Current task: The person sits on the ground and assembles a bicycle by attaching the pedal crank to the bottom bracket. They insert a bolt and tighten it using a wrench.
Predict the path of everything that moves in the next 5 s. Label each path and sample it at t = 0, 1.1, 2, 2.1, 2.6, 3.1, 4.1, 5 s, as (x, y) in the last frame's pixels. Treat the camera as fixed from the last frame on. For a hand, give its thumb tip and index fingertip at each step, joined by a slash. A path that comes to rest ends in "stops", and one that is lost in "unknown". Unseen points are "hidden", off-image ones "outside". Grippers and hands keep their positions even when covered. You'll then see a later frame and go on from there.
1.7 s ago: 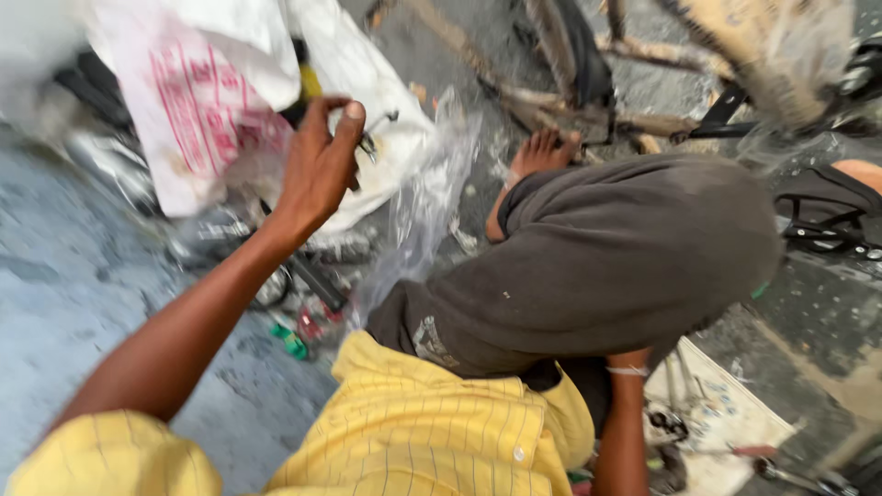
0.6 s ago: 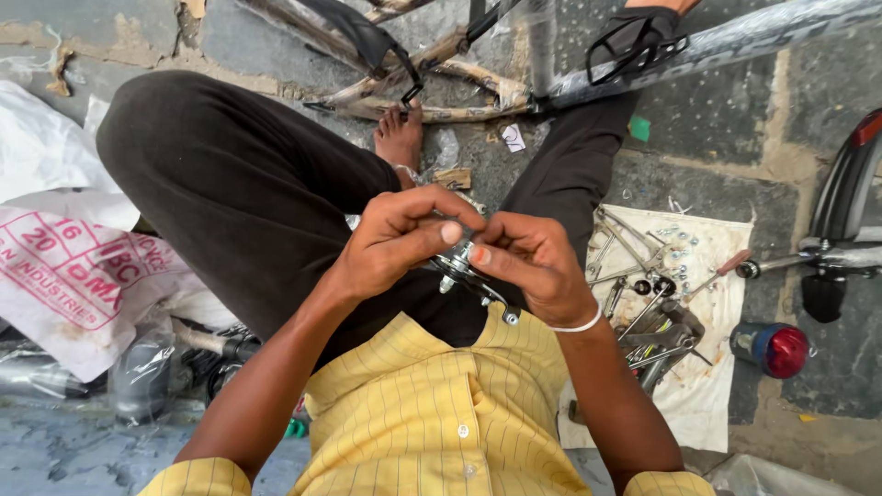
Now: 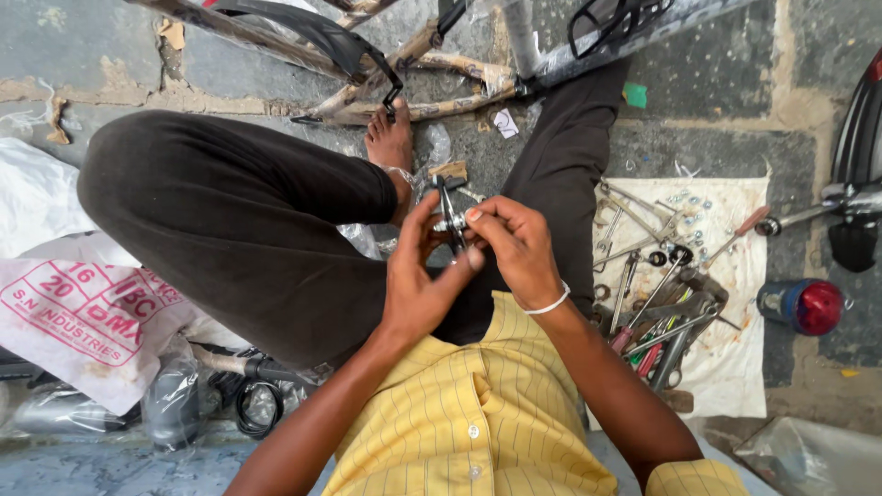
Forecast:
black and silver brake caliper: (451, 220) (441, 225) (445, 223) (444, 224) (446, 223) (444, 224) (417, 181) (427, 29)
left hand: (472, 253)/(433, 195) (450, 232)/(433, 205) (460, 237)/(444, 208) (459, 236)/(442, 208) (458, 236)/(442, 208) (459, 237)/(445, 207) (441, 180)/(422, 151) (440, 8)/outside
right hand: (475, 215)/(466, 221) (466, 218)/(458, 237) (492, 241)/(490, 235) (498, 238)/(498, 234) (475, 228)/(470, 223) (484, 214)/(459, 232) (479, 187)/(479, 179) (483, 159)/(483, 155)

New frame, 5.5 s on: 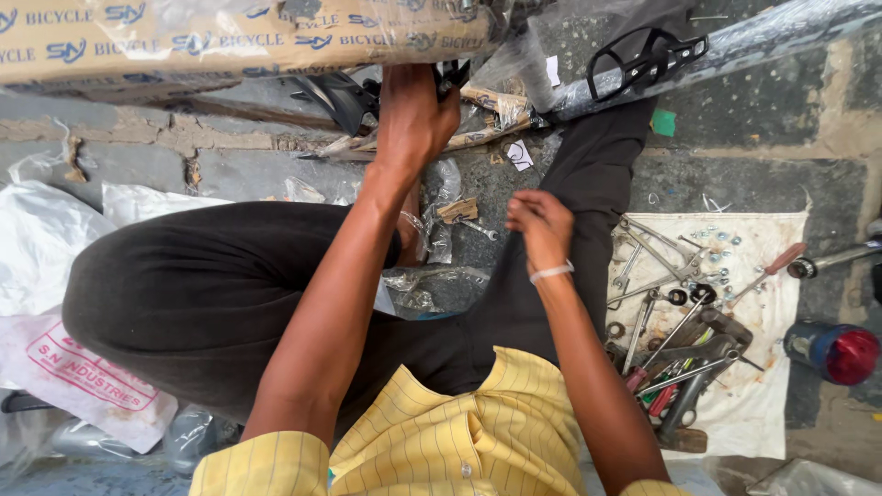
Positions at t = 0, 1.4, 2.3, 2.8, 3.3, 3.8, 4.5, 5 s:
black plastic mudguard: (338, 99) (338, 99) (338, 99) (338, 99) (332, 98) (331, 101) (336, 109) (354, 82)
left hand: (447, 84)/(437, 63) (424, 59)/(418, 59) (434, 49)/(425, 56) (420, 57)/(410, 61) (311, 142)/(307, 134) (317, 113)/(325, 118) (304, 99)/(329, 107) (351, 74)/(347, 56)

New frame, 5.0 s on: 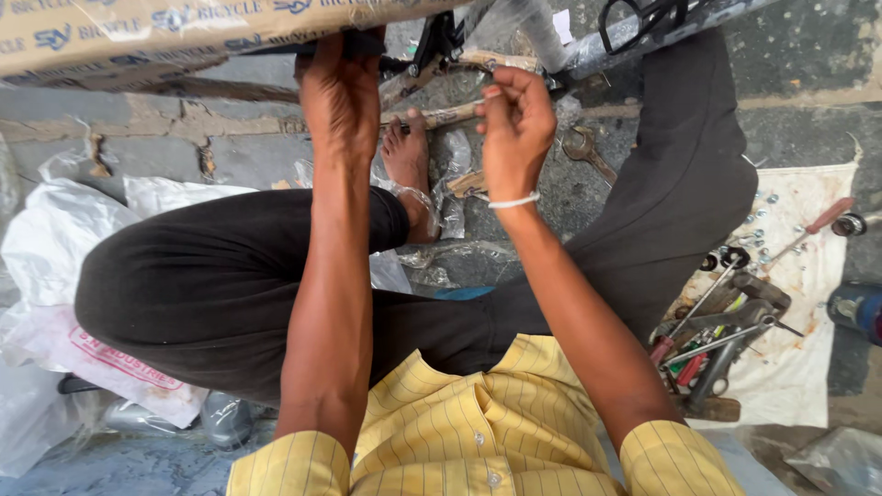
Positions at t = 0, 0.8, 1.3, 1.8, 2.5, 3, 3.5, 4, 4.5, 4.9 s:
black plastic mudguard: (338, 45) (357, 40) (345, 51) (325, 50) (315, 50) (329, 46) (317, 54) (323, 48) (325, 49) (340, 51)
left hand: (335, 36)/(330, 16) (383, 26)/(381, 19) (386, 28)/(393, 44) (386, 21)/(387, 50) (383, 22)/(390, 44) (380, 15)/(390, 39) (382, 18)/(386, 53) (390, 24)/(389, 53) (386, 17)/(395, 40) (390, 18)/(395, 23)
right hand: (489, 91)/(489, 77) (486, 13)/(481, 9) (471, 55)/(465, 46) (522, 175)/(522, 159) (512, 174)/(516, 167) (544, 166)/(543, 167) (533, 192)/(537, 185) (535, 192)/(544, 188) (573, 179)/(576, 181) (693, 229)/(701, 231)

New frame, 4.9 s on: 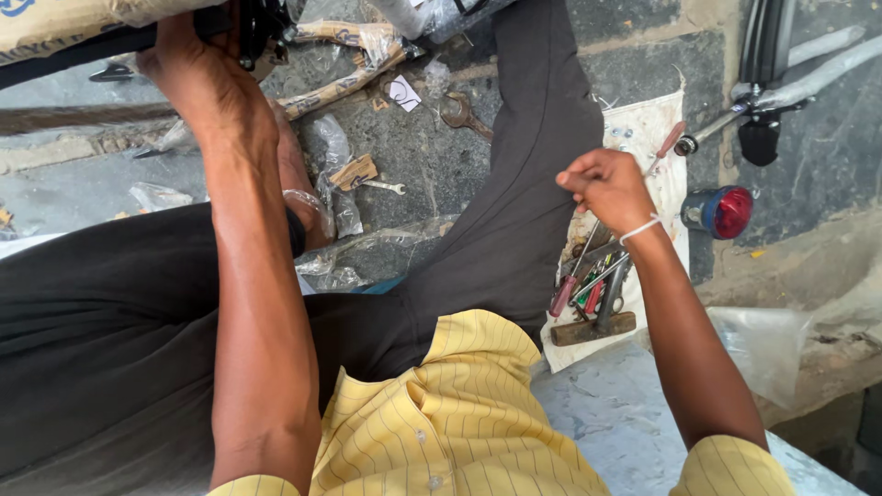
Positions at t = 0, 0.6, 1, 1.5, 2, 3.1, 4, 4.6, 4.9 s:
black and silver brake caliper: (262, 33) (263, 33) (265, 33) (253, 24) (254, 23) (242, 25) (250, 40) (240, 33) (240, 35)
black plastic mudguard: (110, 45) (117, 45) (116, 50) (95, 45) (92, 44) (85, 49) hidden hidden hidden
left hand: outside outside outside outside outside outside/(186, 9) (164, 13)/(171, 14) outside/(178, 17) (166, 4)/(175, 15)
right hand: (562, 174)/(569, 175) (582, 176)/(584, 167) (578, 176)/(575, 162) (552, 193)/(547, 171) (554, 190)/(552, 172) (526, 159)/(527, 147) (292, 3)/(297, 4) (294, 15)/outside (296, 7)/outside

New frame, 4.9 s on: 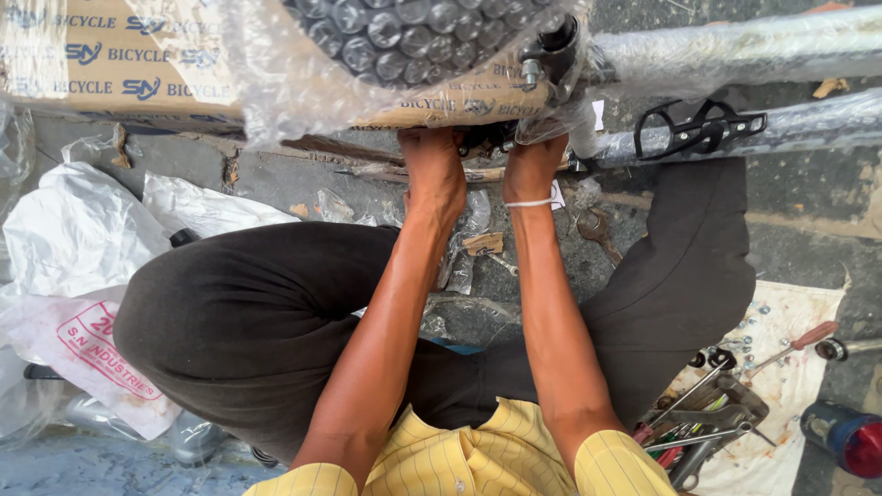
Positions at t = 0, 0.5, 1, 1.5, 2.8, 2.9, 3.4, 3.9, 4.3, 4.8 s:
black and silver brake caliper: (484, 138) (481, 138) (482, 138) (487, 138) (489, 135) (486, 132) (484, 132) (480, 122) (494, 112) (482, 120)
black plastic mudguard: hidden hidden hidden hidden (369, 117) (372, 113) (368, 114) (363, 106) (374, 93) (366, 101)
small silver open-ended wrench: (502, 262) (502, 262) (502, 262) (502, 262) (505, 284) (507, 278) (526, 234) (532, 157) (595, 113) (512, 146)
left hand: (447, 103)/(449, 112) (448, 108)/(447, 114) (448, 108)/(449, 115) (453, 107)/(455, 117) (451, 99)/(456, 99) (449, 101)/(451, 96) (451, 95)/(455, 93) (444, 94)/(449, 84) (447, 87)/(444, 74) (448, 83)/(442, 70)
right hand: (525, 121)/(535, 99) (528, 117)/(535, 98) (528, 117)/(536, 94) (527, 121)/(533, 102) (498, 296)/(496, 290) (501, 290)/(498, 283) (515, 242)/(527, 255) (536, 175)/(534, 159) (574, 123)/(564, 119) (529, 147)/(528, 131)

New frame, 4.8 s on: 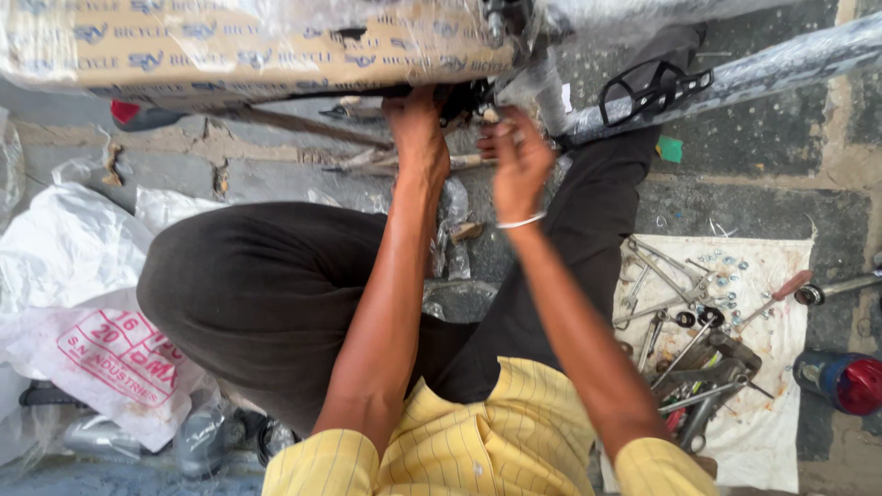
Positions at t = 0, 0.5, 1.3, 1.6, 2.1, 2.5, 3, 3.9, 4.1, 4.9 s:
black and silver brake caliper: (464, 101) (465, 100) (467, 106) (467, 100) (466, 101) (473, 91) (466, 98) (437, 91) (441, 95) (455, 103)
small silver open-ended wrench: (493, 117) (494, 120) (545, 113) (527, 121) (549, 111) (562, 76) (504, 119) (511, 228) (512, 245) (512, 245)
left hand: (431, 69)/(425, 61) (429, 72)/(427, 65) (428, 75)/(421, 64) (430, 72)/(432, 65) (430, 64)/(436, 63) (431, 66)/(434, 63) (429, 62)/(432, 63) (395, 63)/(411, 45) (397, 76)/(405, 85) (416, 73)/(433, 68)
right hand: (508, 112)/(505, 100) (497, 137)/(499, 116) (528, 100)/(522, 96) (523, 126)/(519, 110) (538, 108)/(529, 98) (545, 78)/(537, 72) (507, 124)/(505, 110) (506, 218)/(509, 213) (555, 233)/(564, 225) (699, 289)/(701, 280)

